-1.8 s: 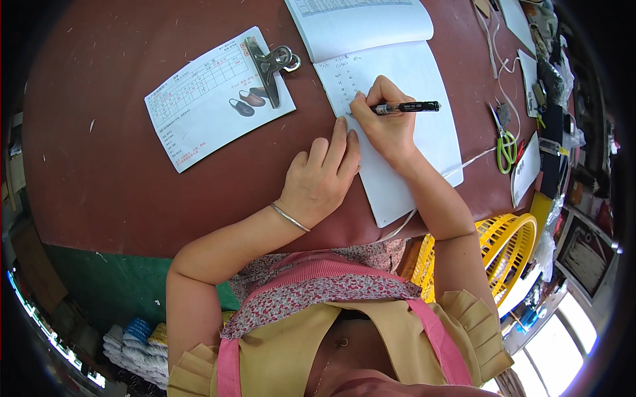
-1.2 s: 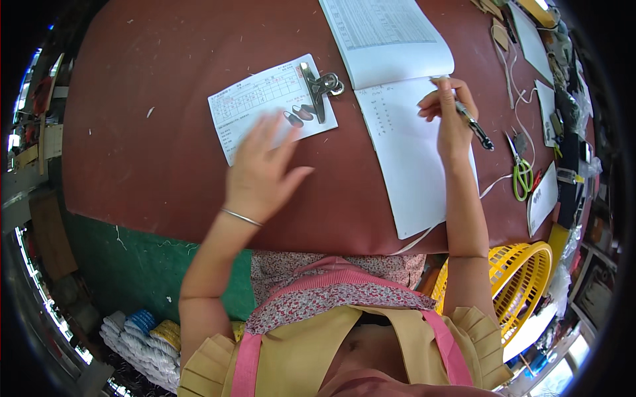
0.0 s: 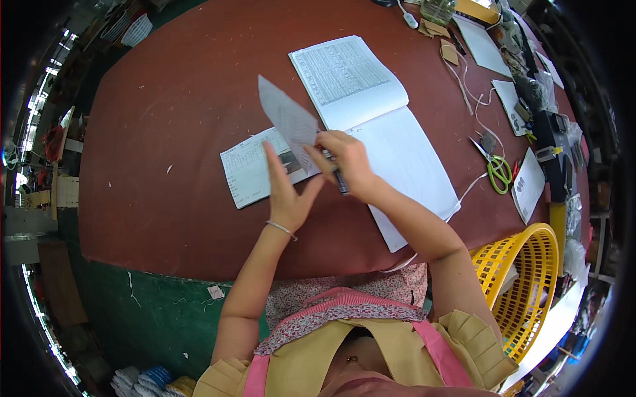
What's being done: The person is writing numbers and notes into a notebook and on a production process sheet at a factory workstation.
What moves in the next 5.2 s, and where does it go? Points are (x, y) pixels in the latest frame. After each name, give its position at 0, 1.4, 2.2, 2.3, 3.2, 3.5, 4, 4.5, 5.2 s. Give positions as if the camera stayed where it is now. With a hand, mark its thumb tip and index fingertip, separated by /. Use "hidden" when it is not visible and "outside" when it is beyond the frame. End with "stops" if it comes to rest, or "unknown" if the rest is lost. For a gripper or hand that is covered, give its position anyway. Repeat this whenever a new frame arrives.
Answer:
black pen: (337, 174) (400, 120) (393, 125) (393, 126) (395, 126) (396, 125) (398, 124) (401, 125) (396, 125)
left hand: (323, 176)/(269, 141) (340, 135)/(344, 127) (350, 134)/(344, 125) (350, 134)/(344, 126) unknown
right hand: (313, 150)/(319, 145) (368, 115)/(383, 127) (366, 124)/(381, 131) (366, 125)/(381, 131) (368, 126)/(382, 131) (369, 122)/(383, 129) (367, 120)/(385, 128) (375, 121)/(387, 130) (370, 124)/(384, 131)

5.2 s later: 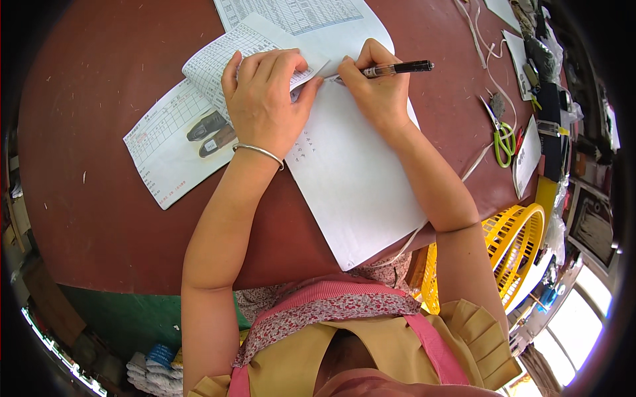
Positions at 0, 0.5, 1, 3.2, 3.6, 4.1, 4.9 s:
black pen: (388, 69) (388, 68) (393, 67) (401, 68) (396, 67) (395, 73) (387, 76)
right hand: (344, 65)/(369, 77) (347, 62)/(370, 75) (351, 58)/(372, 74) (356, 59)/(379, 74) (352, 60)/(373, 74) (347, 60)/(372, 78) (342, 69)/(369, 82)

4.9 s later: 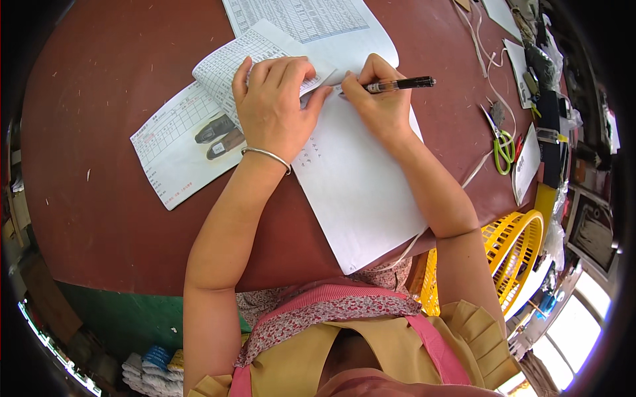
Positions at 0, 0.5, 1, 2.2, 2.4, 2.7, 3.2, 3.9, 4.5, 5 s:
black pen: (392, 85) (389, 83) (392, 81) (394, 84) (393, 83) (395, 83) (403, 81) (411, 84) (394, 83) (396, 82)
right hand: (348, 77)/(374, 91) (347, 80)/(372, 91) (348, 77)/(368, 87) (350, 77)/(374, 91) (350, 78)/(372, 90) (352, 77)/(374, 88) (358, 73)/(378, 86) (366, 72)/(386, 87) (353, 78)/(374, 90) (353, 74)/(377, 89)

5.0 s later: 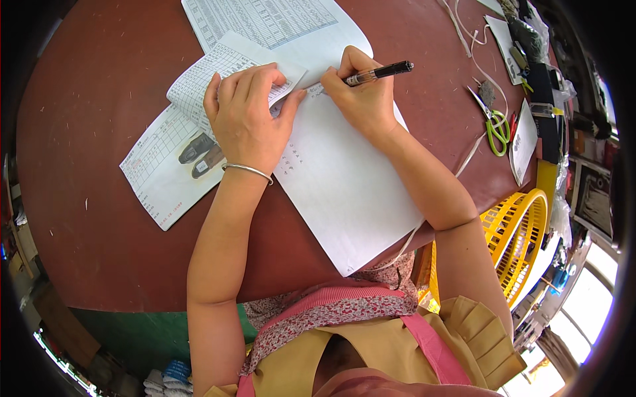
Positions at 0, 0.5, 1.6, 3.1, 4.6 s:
black pen: (373, 74) (373, 75) (368, 71) (388, 71) (369, 86)
right hand: (328, 73)/(353, 85) (329, 73)/(355, 85) (319, 66)/(352, 79) (344, 68)/(368, 80) (324, 82)/(350, 94)

